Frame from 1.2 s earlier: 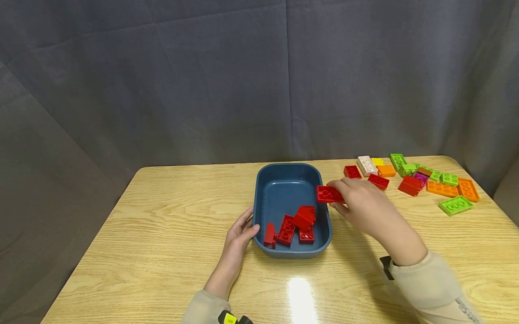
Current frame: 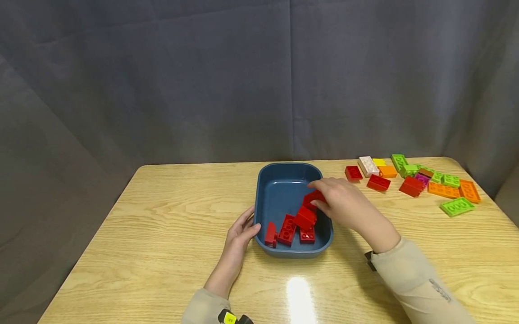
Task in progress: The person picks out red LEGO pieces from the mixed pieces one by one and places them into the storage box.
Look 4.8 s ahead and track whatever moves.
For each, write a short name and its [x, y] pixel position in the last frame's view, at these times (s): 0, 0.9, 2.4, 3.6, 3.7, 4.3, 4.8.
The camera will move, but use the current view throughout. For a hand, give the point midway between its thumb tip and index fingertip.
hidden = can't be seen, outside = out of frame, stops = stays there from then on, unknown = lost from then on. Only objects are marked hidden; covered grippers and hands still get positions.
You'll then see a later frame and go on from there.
long red LEGO brick: [313, 199] [296, 204] stops
right hand: [309, 194] [292, 196] [349, 171] [370, 174] [369, 175] [365, 181] [366, 189]

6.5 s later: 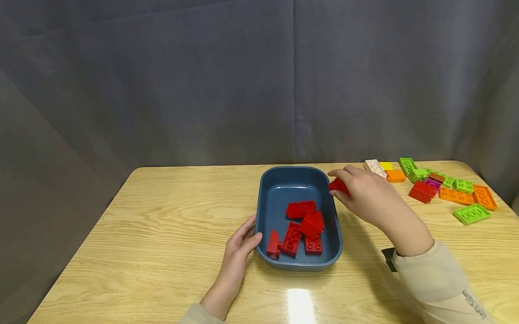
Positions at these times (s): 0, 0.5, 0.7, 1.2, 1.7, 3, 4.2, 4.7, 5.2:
rectangular red LEGO brick: [338, 186] [321, 193] [317, 195] [312, 201] [312, 203] [319, 204] stops
right hand: [327, 184] [312, 193] [310, 195] [306, 200] [306, 201] [316, 192] [355, 179] [368, 175] [379, 174]

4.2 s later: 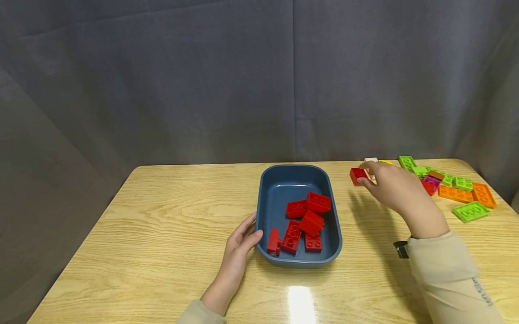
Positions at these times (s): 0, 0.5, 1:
right hand: [354, 177] [368, 173] [379, 172]

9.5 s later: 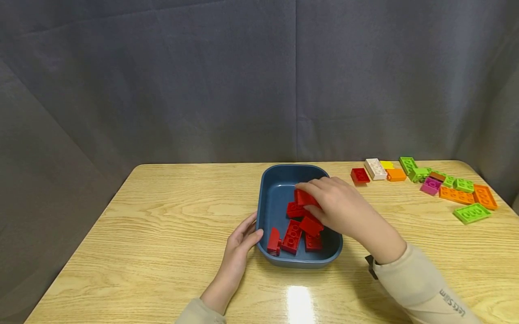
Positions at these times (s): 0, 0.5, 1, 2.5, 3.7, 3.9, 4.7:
tall square red LEGO brick: [305, 197] [299, 202] [296, 206] [277, 214] stops
right hand: [300, 197] [296, 202] [293, 204] [300, 195] [321, 180] [324, 179] [335, 176]

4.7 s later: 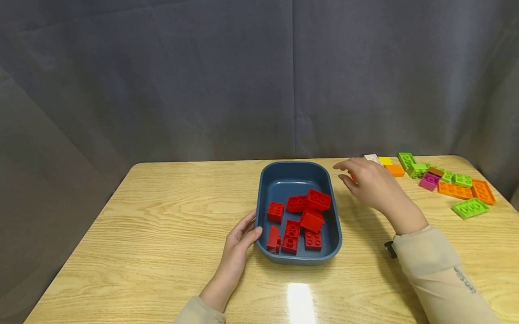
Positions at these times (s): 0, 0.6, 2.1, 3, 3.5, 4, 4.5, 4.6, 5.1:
small square red LEGO brick: [358, 173] [358, 173] [358, 173] [357, 176] [352, 182] [351, 180] [351, 173] [350, 172] [344, 169]
right hand: [334, 173] [344, 173] [348, 170] [347, 175] [345, 183] [343, 182] [343, 174] [342, 172] [336, 169]

